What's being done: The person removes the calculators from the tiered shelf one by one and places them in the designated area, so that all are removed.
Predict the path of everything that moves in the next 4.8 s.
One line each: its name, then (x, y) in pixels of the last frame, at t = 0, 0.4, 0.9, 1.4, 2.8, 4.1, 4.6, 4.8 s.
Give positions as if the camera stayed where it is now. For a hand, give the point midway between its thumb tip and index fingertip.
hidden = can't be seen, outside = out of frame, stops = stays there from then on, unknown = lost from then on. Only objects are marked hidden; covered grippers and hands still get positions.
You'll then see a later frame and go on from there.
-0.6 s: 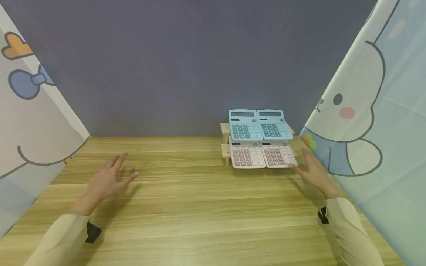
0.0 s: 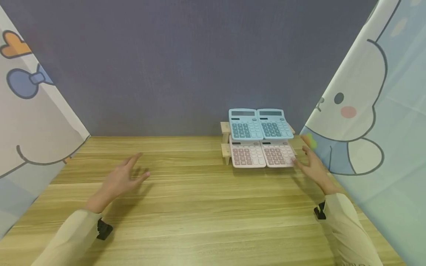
left hand: (140, 165) (152, 165) (169, 164) (187, 161) (212, 153) (221, 151) stops

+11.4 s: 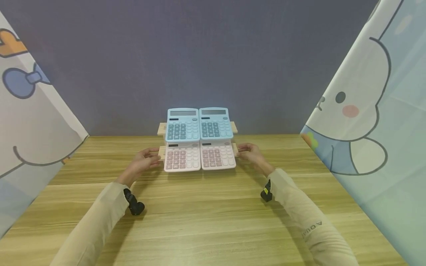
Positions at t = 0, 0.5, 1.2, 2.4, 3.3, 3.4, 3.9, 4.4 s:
right hand: (239, 152) (242, 147) (238, 139) (231, 135) (231, 134) (231, 134) (232, 133) (237, 132)

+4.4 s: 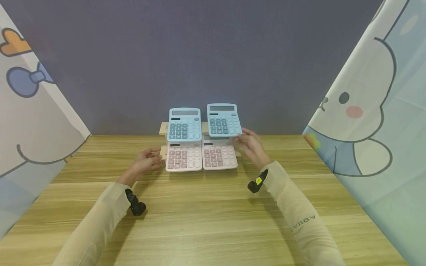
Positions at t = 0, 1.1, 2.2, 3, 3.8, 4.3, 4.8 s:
blue calculator: (224, 120) (240, 122) (256, 125) (255, 139) (254, 144) stops
right hand: (239, 132) (258, 135) (274, 138) (274, 152) (271, 155) stops

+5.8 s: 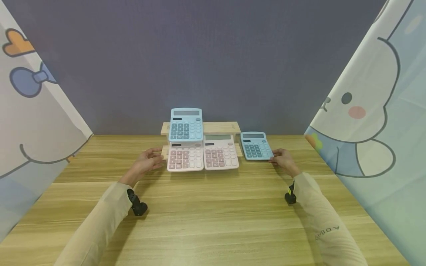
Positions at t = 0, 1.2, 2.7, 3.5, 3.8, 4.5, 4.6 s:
right hand: (274, 157) (274, 158) (261, 152) (245, 146) (239, 145) (221, 144) (218, 144)

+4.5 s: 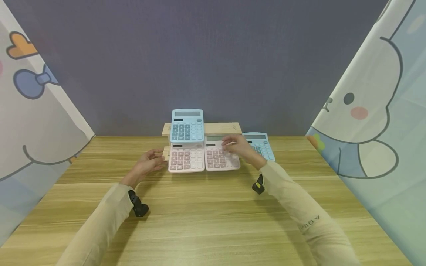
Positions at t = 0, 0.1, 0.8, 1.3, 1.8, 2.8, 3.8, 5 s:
blue calculator: (187, 126) (187, 126) (187, 126) (187, 126) (187, 126) (187, 126) (190, 126) (205, 128)
right hand: (222, 145) (219, 145) (208, 141) (203, 139) (201, 137) (201, 136) (204, 136) (221, 140)

